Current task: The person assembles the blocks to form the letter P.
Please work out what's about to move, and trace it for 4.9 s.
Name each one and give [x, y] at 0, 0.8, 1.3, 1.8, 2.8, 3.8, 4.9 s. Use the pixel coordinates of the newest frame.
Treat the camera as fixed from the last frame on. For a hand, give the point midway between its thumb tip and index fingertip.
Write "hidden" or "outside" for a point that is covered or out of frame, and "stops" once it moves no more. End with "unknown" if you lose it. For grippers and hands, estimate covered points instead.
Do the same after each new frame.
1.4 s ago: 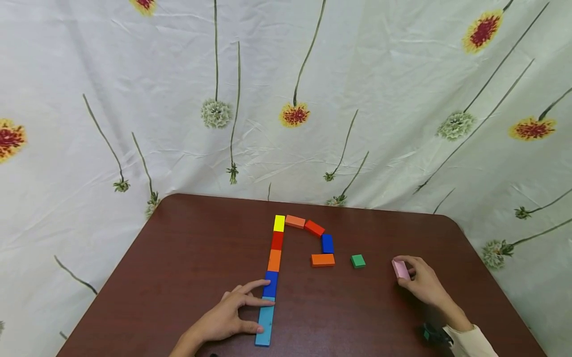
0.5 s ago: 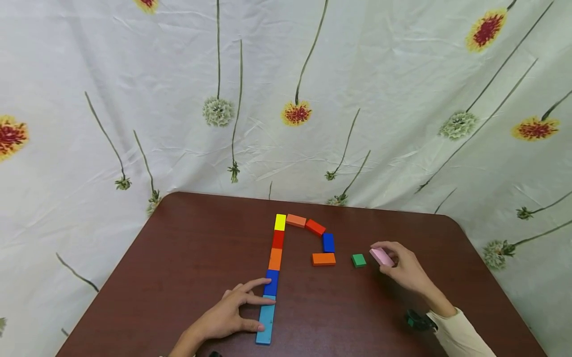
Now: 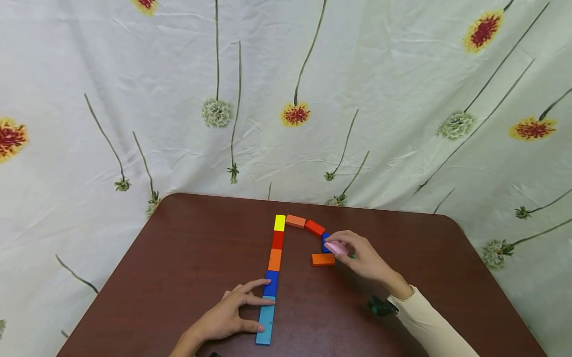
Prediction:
pink rectangular block: [336, 248] [295, 255] [299, 257] stops
right hand: [320, 248] [281, 253] [285, 255] [296, 257] [294, 258] [300, 259] [347, 262]

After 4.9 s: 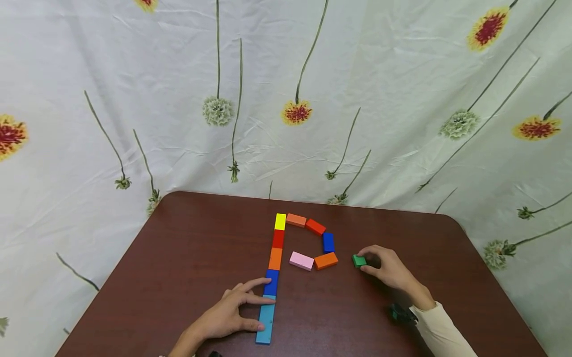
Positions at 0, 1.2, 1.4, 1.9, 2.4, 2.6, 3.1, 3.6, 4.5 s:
small green square block: [359, 261] [325, 247] [314, 247] [297, 244] [296, 244] [294, 245] [288, 246] [288, 253] [289, 259]
right hand: [347, 261] [311, 247] [300, 247] [283, 243] [279, 245] [277, 246] [273, 246] [274, 251] [275, 258]

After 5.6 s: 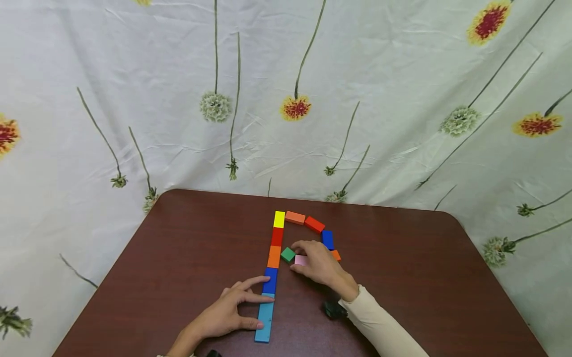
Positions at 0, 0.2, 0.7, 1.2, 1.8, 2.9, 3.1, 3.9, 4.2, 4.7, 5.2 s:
pink rectangular block: [302, 261] [303, 261] [303, 258] [305, 269] [307, 270] stops
orange rectangular block: [335, 255] [335, 255] [335, 255] [335, 255] [335, 255] [332, 265] stops
left hand: [260, 310] [260, 310] [260, 308] [265, 325] [266, 326] stops
right hand: [280, 257] [280, 257] [277, 255] [279, 266] [283, 267] [312, 268] [312, 268] [313, 271] [319, 253] [319, 247] [320, 246]

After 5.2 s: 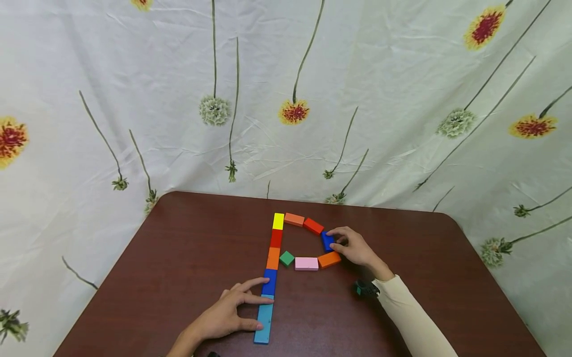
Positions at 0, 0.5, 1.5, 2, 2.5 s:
right hand: [318, 240] [323, 247] [308, 229] [307, 227] unknown

